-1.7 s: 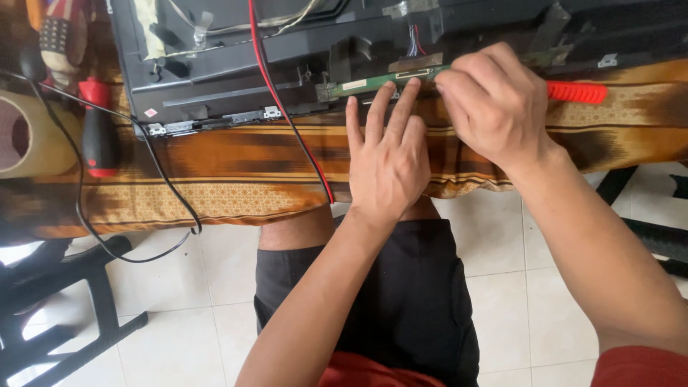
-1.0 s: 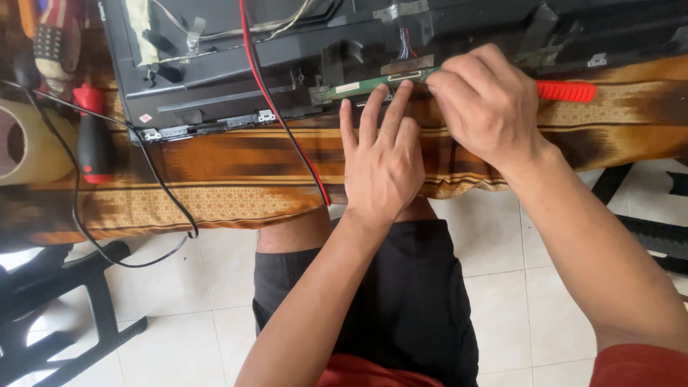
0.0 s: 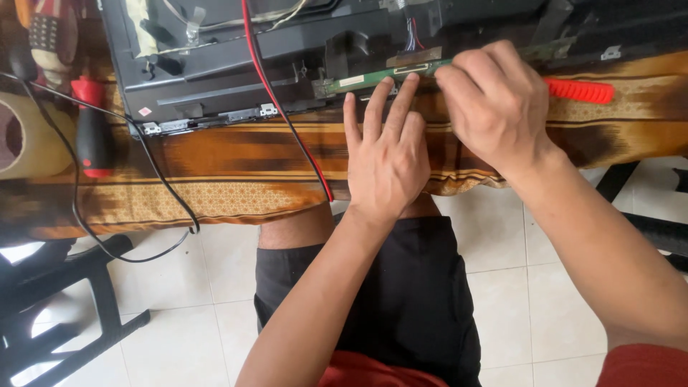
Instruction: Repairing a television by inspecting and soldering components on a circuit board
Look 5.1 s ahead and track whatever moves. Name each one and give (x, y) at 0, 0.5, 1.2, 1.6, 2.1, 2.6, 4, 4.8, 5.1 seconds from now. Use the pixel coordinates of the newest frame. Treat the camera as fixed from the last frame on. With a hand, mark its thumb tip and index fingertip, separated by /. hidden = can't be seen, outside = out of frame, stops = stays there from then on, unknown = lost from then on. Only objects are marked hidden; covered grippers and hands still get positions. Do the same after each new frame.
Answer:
red utility knife: (560, 88) (579, 62) (575, 72) (576, 66) (563, 62) stops
right hand: (450, 64)/(451, 80) (448, 55)/(448, 74) (458, 50)/(452, 66) (447, 58)/(449, 75) (452, 60)/(442, 75) (443, 63)/(445, 72) (441, 70)/(445, 75) (445, 68)/(445, 69) (440, 71)/(445, 76)

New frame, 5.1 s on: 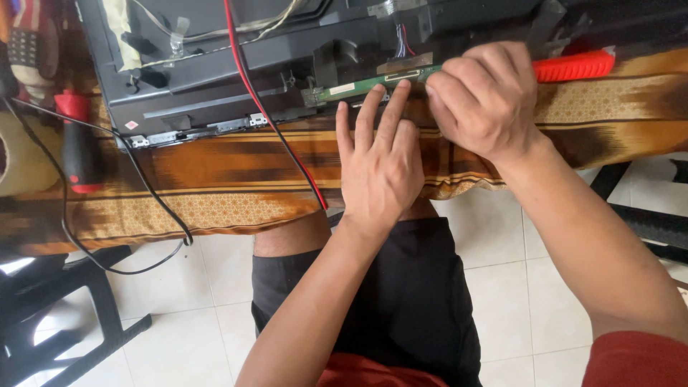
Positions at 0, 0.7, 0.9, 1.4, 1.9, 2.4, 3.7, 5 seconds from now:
red utility knife: (552, 70) (552, 81) stops
left hand: (406, 133)/(407, 141) (410, 131)/(407, 139) (413, 129)/(407, 140) (411, 129)/(407, 139) (409, 130)/(408, 138) (408, 132)/(407, 138) (414, 130)/(408, 135) (416, 143)/(413, 139)

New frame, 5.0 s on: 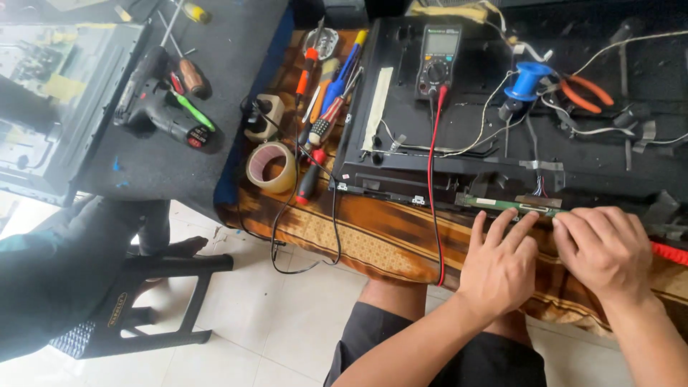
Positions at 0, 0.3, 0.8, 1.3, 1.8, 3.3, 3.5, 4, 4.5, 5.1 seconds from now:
right hand: (558, 214)/(561, 219) (559, 215)/(561, 217) (574, 215)/(563, 214) (569, 213)/(565, 211) (558, 211)/(560, 210) stops

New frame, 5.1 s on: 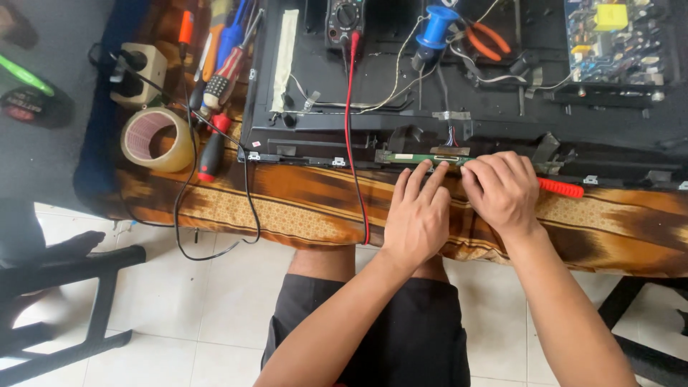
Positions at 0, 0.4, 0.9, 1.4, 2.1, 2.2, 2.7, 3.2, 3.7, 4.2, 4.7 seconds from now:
left hand: (448, 197)/(441, 199) (447, 198)/(441, 198) (449, 197)/(442, 199) (446, 197)/(441, 198) (445, 195)/(438, 201) (445, 195)/(439, 201) (440, 195)/(438, 203) (439, 196)/(439, 203) (447, 194)/(439, 197) (442, 193)/(434, 195) (314, 183)/(317, 179)
right hand: (467, 165)/(468, 168) (465, 164)/(467, 168) (466, 165)/(466, 170) (464, 165)/(466, 168) (457, 167)/(461, 170) (459, 166)/(462, 170) (460, 165)/(466, 168) (462, 163)/(466, 165) (473, 171)/(476, 172) (453, 198)/(454, 171) (432, 179)/(426, 164)

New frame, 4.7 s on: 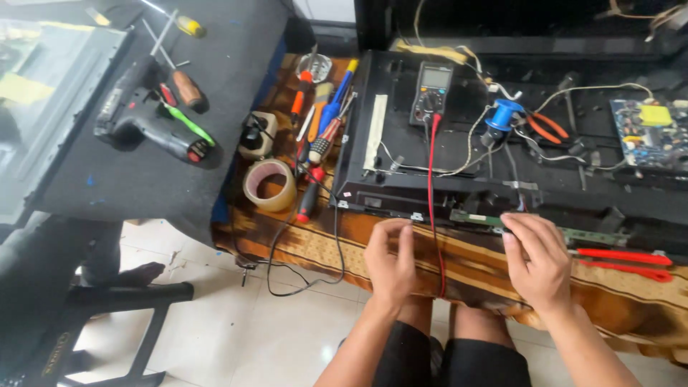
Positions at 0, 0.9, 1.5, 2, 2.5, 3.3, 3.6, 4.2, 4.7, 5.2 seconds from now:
orange soldering iron: (302, 89) (296, 71) (561, 75) (677, 191) (677, 194) (624, 207) (612, 209) (593, 216) (582, 212) (590, 212)
blue solder wire spool: (503, 116) (503, 116) (503, 116) (503, 116) (503, 116) (544, 182) (544, 191) (528, 194) (528, 197) (515, 198)
left hand: (406, 228)/(407, 225) (370, 208)/(364, 209) (460, 308)/(455, 309) (485, 145)/(479, 149) (487, 100)/(471, 93) (556, 175)/(531, 180) (565, 190)/(535, 174) (545, 193)/(521, 176) (547, 198)/(525, 183) (514, 192)/(517, 187)
right hand: (510, 233)/(504, 220) (285, 94)/(291, 84) (533, 107)/(554, 73) (640, 217)/(664, 197) (645, 218)/(666, 197) (582, 219)/(608, 204) (587, 212)/(595, 207) (569, 223)/(575, 217) (564, 229)/(566, 216) (571, 229)/(569, 212)

